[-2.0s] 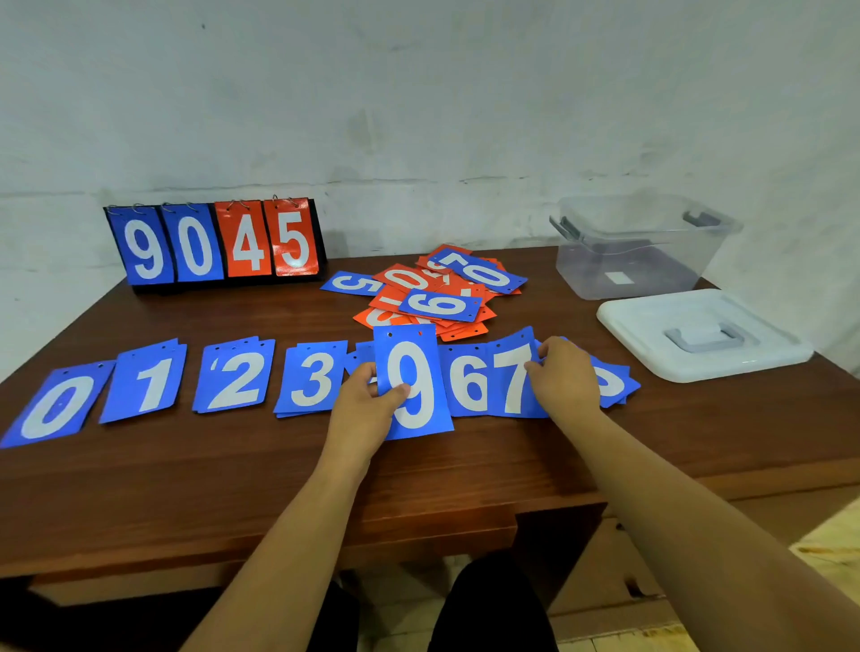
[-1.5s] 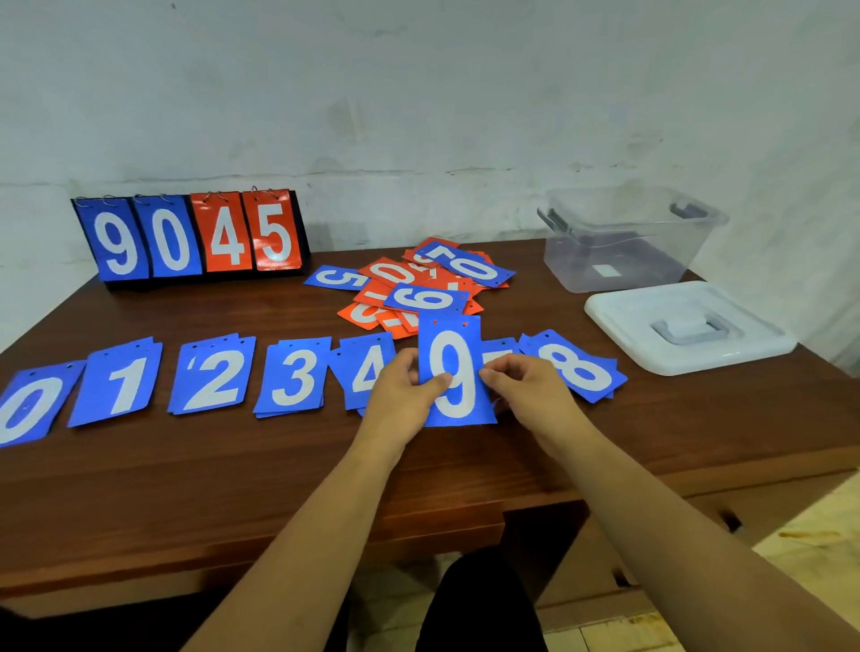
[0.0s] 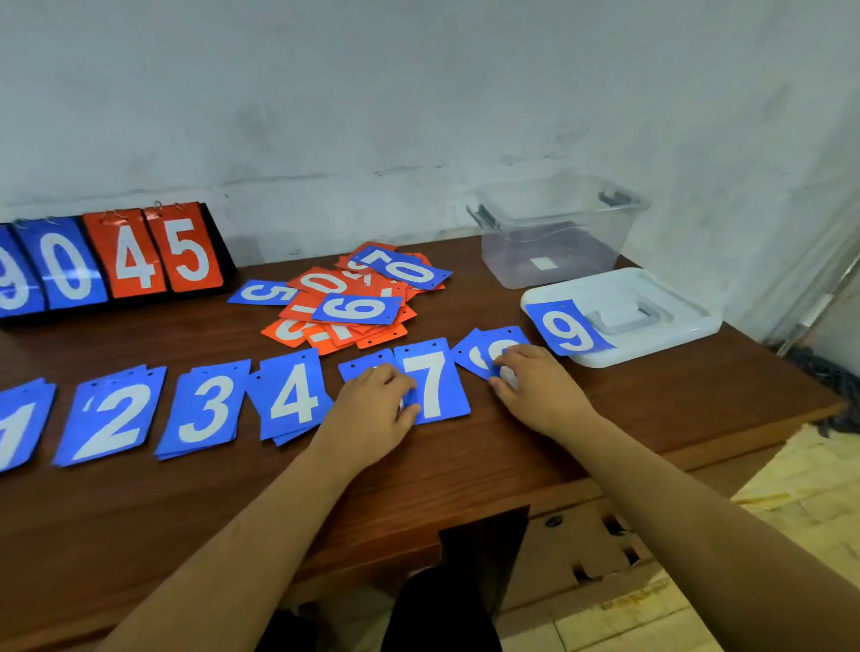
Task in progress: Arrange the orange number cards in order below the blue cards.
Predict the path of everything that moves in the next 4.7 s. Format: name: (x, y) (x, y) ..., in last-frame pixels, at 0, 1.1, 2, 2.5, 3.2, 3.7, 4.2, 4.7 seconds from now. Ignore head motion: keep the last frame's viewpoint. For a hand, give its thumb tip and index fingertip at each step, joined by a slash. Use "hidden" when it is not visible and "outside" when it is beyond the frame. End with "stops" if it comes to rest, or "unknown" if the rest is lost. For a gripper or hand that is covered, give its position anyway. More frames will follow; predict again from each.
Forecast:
blue number 9 card: (357, 309) (353, 308) (309, 322) (267, 317) (261, 325) (263, 368) (439, 338) (572, 322)
blue number 8 card: (505, 354) (521, 362) stops
orange number 7 card: hidden hidden hidden (354, 306) (310, 285) (311, 367) (390, 329) (471, 326)
left hand: (419, 400)/(418, 376) (328, 335)/(327, 312) (283, 335)/(292, 327) (240, 316)/(237, 308) (231, 322)/(238, 323) (285, 375)/(276, 359) (375, 342)/(377, 335) (457, 335)/(458, 327)
right hand: (492, 375)/(495, 357) (378, 319)/(385, 297) (342, 281)/(335, 276) (338, 315)/(357, 294) (336, 293)/(322, 289) (327, 380)/(334, 371) (444, 331)/(444, 337) (590, 307)/(598, 311)

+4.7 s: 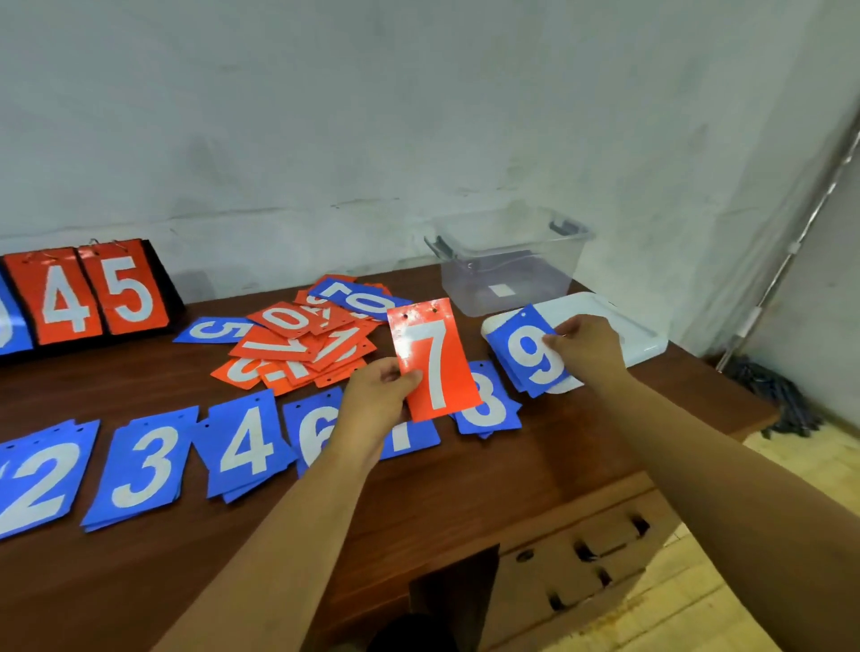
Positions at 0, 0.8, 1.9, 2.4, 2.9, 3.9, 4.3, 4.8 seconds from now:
blue number 9 card: (531, 350) (512, 363) stops
orange number 7 card: (433, 359) (363, 387) (344, 518) (419, 523) (412, 520) stops
orange number 1 card: hidden (270, 349) (270, 349) (270, 349) (270, 349) (242, 359) (207, 372) (143, 391)
orange number 1 card: hidden hidden (334, 348) (334, 348) (334, 348) (313, 357) (333, 315) (258, 368)
left hand: (419, 370)/(419, 360) (348, 389)/(345, 378) (260, 480)/(272, 457) (306, 465)/(323, 439) (266, 393)/(266, 376) (222, 347)/(232, 357) (191, 386)/(168, 368) (180, 409)/(182, 384)
right hand: (547, 335)/(555, 337) (395, 369)/(393, 373) (368, 483)/(375, 448) (431, 485)/(419, 445) (350, 381)/(362, 368) (334, 371)/(322, 356) (335, 312)/(328, 307) (252, 379)/(273, 362)

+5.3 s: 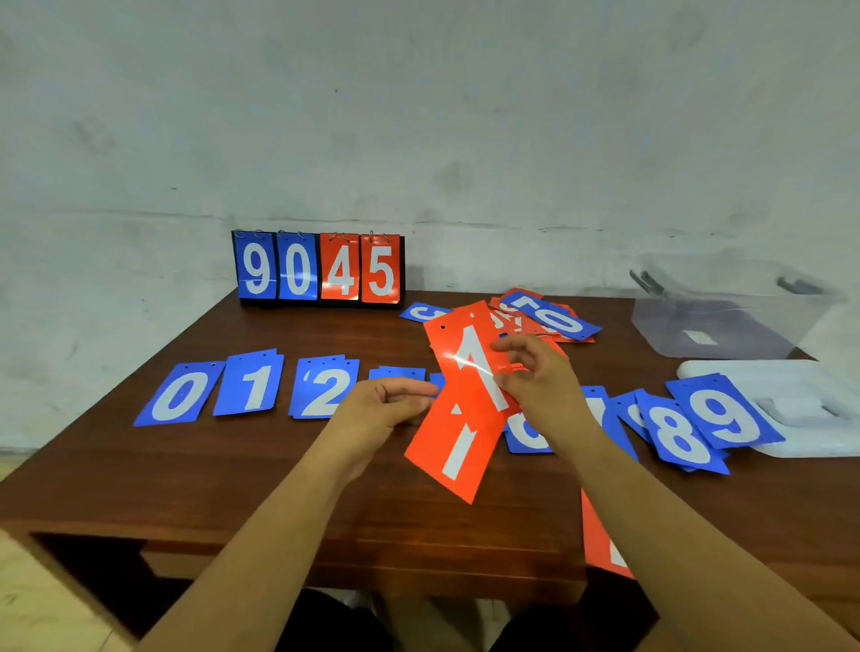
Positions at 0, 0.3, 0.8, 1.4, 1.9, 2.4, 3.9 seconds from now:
orange number 1 card: (457, 444) (431, 447) (303, 441) hidden hidden hidden hidden
orange number 1 card: (473, 360) (466, 366) (347, 427) (231, 462) (222, 474) (195, 486) (195, 486)
orange number 6 card: hidden hidden (448, 350) (448, 350) (448, 350) (448, 350) (401, 363)
orange number 2 card: (527, 352) (527, 352) (527, 352) (527, 352) (527, 352) (527, 352) (452, 358)
left hand: (426, 396)/(436, 390) (411, 421)/(412, 409) (303, 421)/(300, 415) (199, 451)/(195, 444) (197, 454)/(191, 443) (358, 353)/(354, 350) (383, 388)/(388, 380)
right hand: (497, 376)/(494, 342) (492, 374)/(497, 347) (370, 419)/(377, 433) (254, 446)/(267, 455) (231, 464)/(240, 444) (429, 355)/(444, 341) (491, 352)/(496, 355)

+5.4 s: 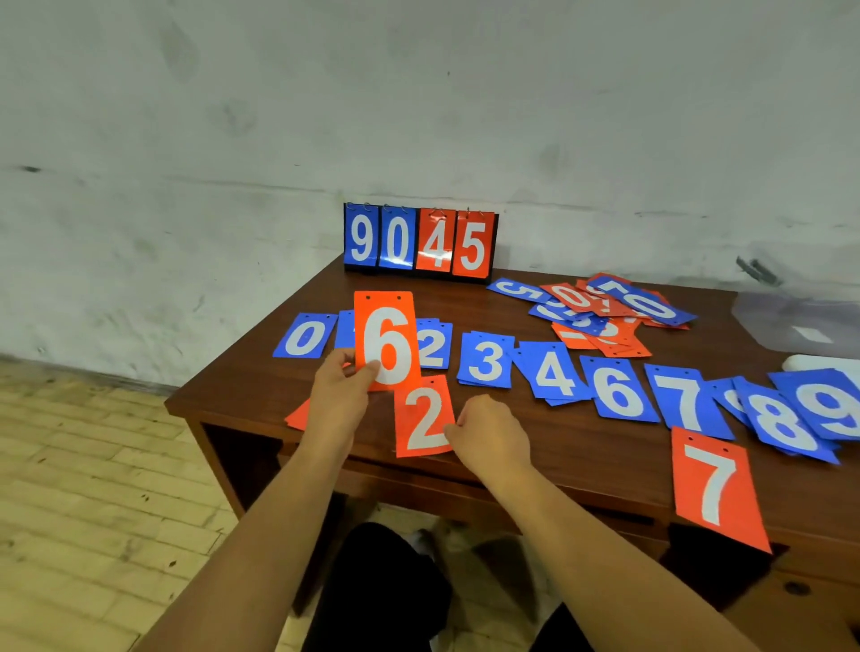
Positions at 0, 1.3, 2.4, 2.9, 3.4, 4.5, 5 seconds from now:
orange number 6 card: (387, 341) (595, 459) (631, 464) stops
orange number 7 card: hidden hidden (578, 334) (580, 326) (554, 312) (563, 313) (521, 327)
orange number 2 card: (614, 329) (614, 329) (614, 329) (622, 322) (611, 298) (576, 356) (560, 382)
left hand: (376, 355)/(364, 349) (436, 435)/(437, 405) (571, 333)/(557, 330) (550, 322)/(545, 307) (517, 295)/(517, 289) (530, 349)/(543, 342) (536, 372)/(530, 348)
right hand: (448, 422)/(460, 425) (580, 457)/(586, 434) (614, 341)/(629, 330) (614, 335)/(616, 341) (652, 310)/(651, 302) (615, 343)/(620, 301) (568, 354)/(586, 349)

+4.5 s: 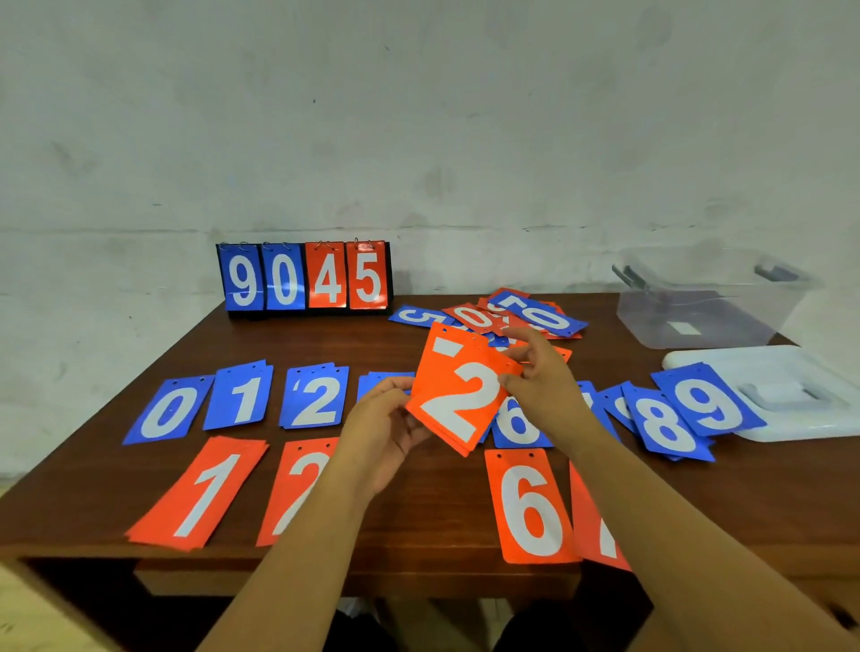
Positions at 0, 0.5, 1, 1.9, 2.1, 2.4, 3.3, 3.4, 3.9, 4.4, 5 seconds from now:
orange number 7 card: (445, 352) (403, 373) (237, 373) (312, 425) (284, 437) (284, 449) (565, 462) (594, 479) (605, 500) (613, 524) (613, 524)
orange number 2 card: (464, 395) (448, 430) (371, 449) (316, 486) (304, 494) stops
orange number 3 card: hidden (407, 447) (280, 420) (364, 469) (425, 487) (393, 486) (375, 501) stops
orange number 3 card: (554, 354) (554, 354) (554, 354) (554, 354) (554, 354) (554, 354) (554, 354) (554, 354) (554, 354) (554, 354) (532, 360)
left hand: (413, 397)/(426, 387) (420, 423)/(414, 396) (263, 411)/(241, 390) (309, 457)/(294, 438) (271, 464)/(260, 441) (270, 476)/(258, 458) (509, 499)/(501, 469) (528, 505)/(524, 466) (522, 508)/(529, 476) (490, 378)/(492, 372) (503, 354)/(509, 349)
right hand: (501, 376)/(501, 331) (453, 397)/(473, 387) (394, 413)/(403, 421) (358, 443)/(363, 434) (417, 456)/(448, 441) (386, 469)/(415, 452) (577, 458)/(596, 442) (609, 471)/(628, 455) (635, 490)/(657, 490) (577, 373)/(593, 367) (541, 358)/(549, 333)

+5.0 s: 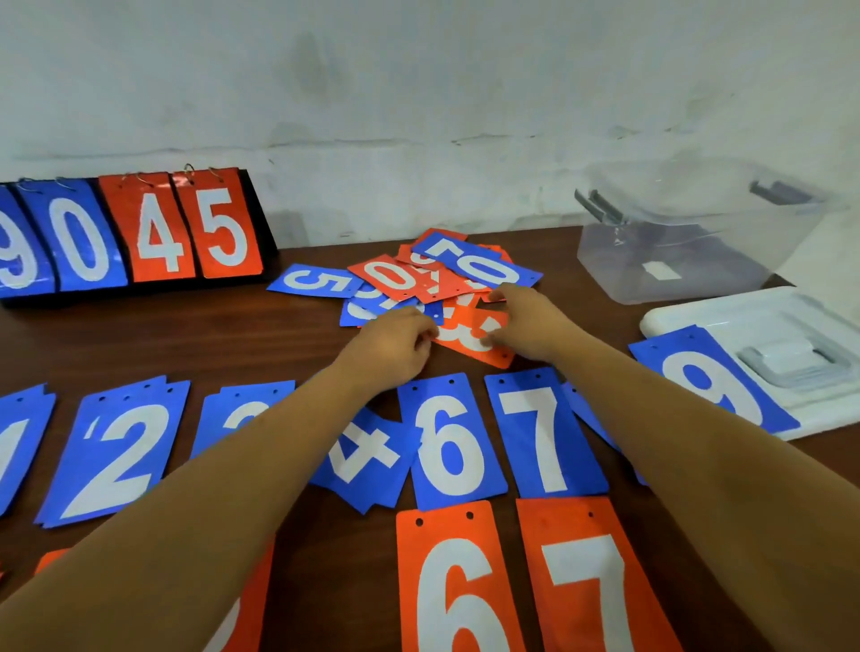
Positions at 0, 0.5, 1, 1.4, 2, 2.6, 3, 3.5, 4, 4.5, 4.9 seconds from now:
orange number 3 card: (472, 335) (432, 279) (309, 295) (304, 302) (304, 357) (250, 390) (247, 367) (168, 445) (123, 515) (218, 563) (166, 643)
orange number 4 card: hidden hidden hidden (392, 284) (363, 351) (342, 470) (300, 469) (393, 513) outside outside outside
left hand: (429, 335)/(438, 324) (409, 286)/(407, 277) (299, 304)/(291, 298) (291, 313)/(283, 310) (298, 365)/(319, 365) (252, 424)/(265, 394) (287, 452)/(261, 393) (179, 489)/(169, 448) (124, 565)/(120, 505) (198, 609)/(210, 548) outside/(123, 560)
right hand: (483, 334)/(493, 294) (488, 242)/(481, 238) (400, 327)/(411, 299) (445, 302)/(436, 280) (369, 416)/(342, 380) (428, 353)/(436, 322) (381, 379)/(409, 359) (444, 460)/(447, 460) (375, 574)/(400, 555) (280, 549)/(295, 564) (232, 598)/(262, 607)

